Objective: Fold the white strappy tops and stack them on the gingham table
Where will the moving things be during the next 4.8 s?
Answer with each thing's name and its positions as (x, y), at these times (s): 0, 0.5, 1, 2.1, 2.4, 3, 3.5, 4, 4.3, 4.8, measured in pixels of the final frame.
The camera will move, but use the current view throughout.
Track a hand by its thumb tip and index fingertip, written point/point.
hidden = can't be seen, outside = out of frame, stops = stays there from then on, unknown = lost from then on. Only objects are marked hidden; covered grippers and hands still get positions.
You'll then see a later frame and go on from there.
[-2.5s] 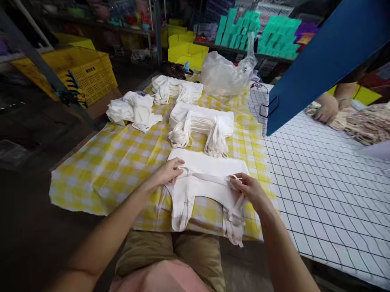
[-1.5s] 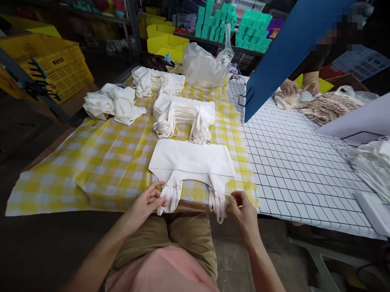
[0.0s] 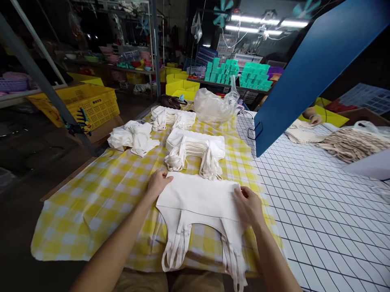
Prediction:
white strappy top: (200, 201) (213, 168) (204, 204) (211, 159) (203, 135) (198, 142) stops
left hand: (172, 178)/(168, 180) (176, 149)/(170, 148) (155, 212)/(167, 207) (159, 130)/(161, 135) (172, 113)/(173, 117) (177, 128)/(176, 131) (174, 143)/(173, 136) (190, 222)/(187, 205) (181, 222)/(186, 206) (181, 194)/(186, 196)
right hand: (235, 189)/(237, 195) (266, 166)/(266, 170) (252, 232)/(247, 231) (269, 153)/(265, 152) (240, 121)/(237, 128) (224, 136)/(223, 140) (239, 159)/(240, 159) (222, 220)/(224, 212) (228, 218)/(224, 210) (224, 208)/(219, 203)

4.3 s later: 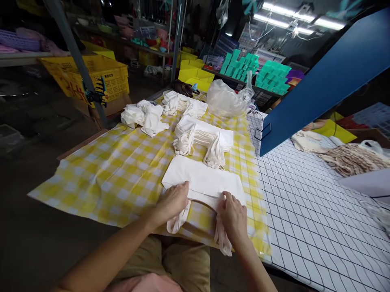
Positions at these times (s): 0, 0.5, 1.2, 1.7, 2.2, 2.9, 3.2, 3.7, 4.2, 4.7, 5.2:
left hand: (183, 198)/(189, 186) (186, 174)/(190, 178) (188, 173)/(187, 177) (185, 173)/(188, 172) (185, 175)/(186, 169) (180, 195)/(186, 181) (179, 194)/(183, 180) (169, 199)/(169, 191) (169, 206)/(169, 198) (171, 210)/(169, 202) (170, 162)/(168, 159)
right hand: (226, 202)/(222, 195) (224, 192)/(219, 189) (223, 185)/(224, 190) (223, 185)/(221, 182) (178, 198)/(180, 205) (183, 202)/(181, 206) (180, 205)/(178, 208) (226, 220)/(228, 216) (240, 225)/(240, 232) (253, 239)/(252, 238) (247, 196)/(245, 196)

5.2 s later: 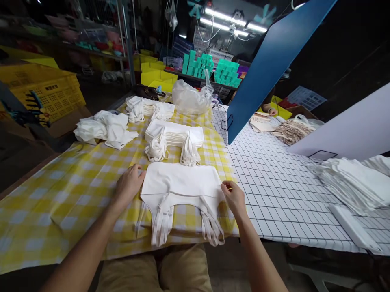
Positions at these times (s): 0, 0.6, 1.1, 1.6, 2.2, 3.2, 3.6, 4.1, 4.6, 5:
white strappy top: (182, 184) (184, 185) (183, 183) (193, 165) (201, 147) (185, 195) (185, 189) (184, 130) (177, 133) (178, 133)
left hand: (144, 173)/(142, 170) (150, 169)/(151, 169) (152, 169)/(149, 172) (156, 151)/(153, 153) (144, 109)/(149, 115) (139, 216)/(144, 219) (135, 198)/(142, 198) (133, 97)/(135, 101) (152, 119)/(153, 121) (155, 120)/(155, 123)
right hand: (223, 184)/(222, 185) (215, 172)/(215, 171) (214, 174)/(214, 173) (231, 161)/(232, 167) (257, 130)/(257, 136) (229, 218)/(226, 217) (231, 204)/(225, 200) (233, 113)/(234, 120) (202, 126)/(201, 131) (201, 127)/(200, 130)

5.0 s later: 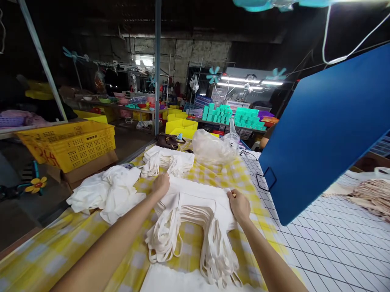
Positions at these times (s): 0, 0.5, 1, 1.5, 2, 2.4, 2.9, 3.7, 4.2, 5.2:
white strappy top: (189, 283) (189, 283) outside outside outside outside outside outside outside outside
left hand: (168, 177)/(169, 179) (166, 179)/(164, 171) outside outside outside outside outside unknown
right hand: (230, 191)/(228, 194) (242, 208)/(244, 204) outside outside outside outside outside unknown

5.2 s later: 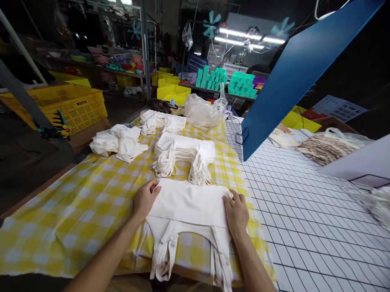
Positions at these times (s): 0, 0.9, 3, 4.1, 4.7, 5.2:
white strappy top: (190, 206) (191, 206) (196, 155) (188, 145) stops
white strappy top: hidden hidden (186, 186) (186, 186) (190, 206) (191, 208)
left hand: (159, 187)/(158, 188) (159, 185)/(157, 189) (139, 117)/(141, 125) (163, 134)/(159, 127) (176, 227)/(175, 211) (177, 227)/(176, 209)
right hand: (226, 195)/(228, 192) (232, 194)/(233, 200) (241, 132)/(242, 137) (218, 146)/(220, 146) (211, 226)/(212, 218) (215, 214)/(211, 215)

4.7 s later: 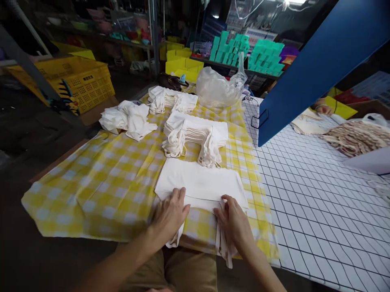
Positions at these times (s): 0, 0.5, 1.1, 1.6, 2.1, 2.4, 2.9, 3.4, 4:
white strappy top: (201, 187) (202, 188) (207, 187) (207, 185) (206, 184) (207, 187) (200, 197) (203, 194) (206, 188)
left hand: (185, 204)/(184, 189) (185, 204)/(185, 188) (187, 182)/(178, 190) (186, 178)/(175, 187) (185, 178)/(176, 186) (185, 184)/(180, 184) (173, 215)/(173, 202) (162, 231)/(166, 216) (169, 167)/(166, 165)
right hand: (219, 206)/(220, 199) (224, 196)/(219, 197) (225, 182)/(222, 186) (223, 182)/(220, 186) (223, 182)/(221, 185) (225, 182)/(223, 183) (238, 205)/(238, 198) (242, 252)/(237, 248) (243, 185)/(241, 183)

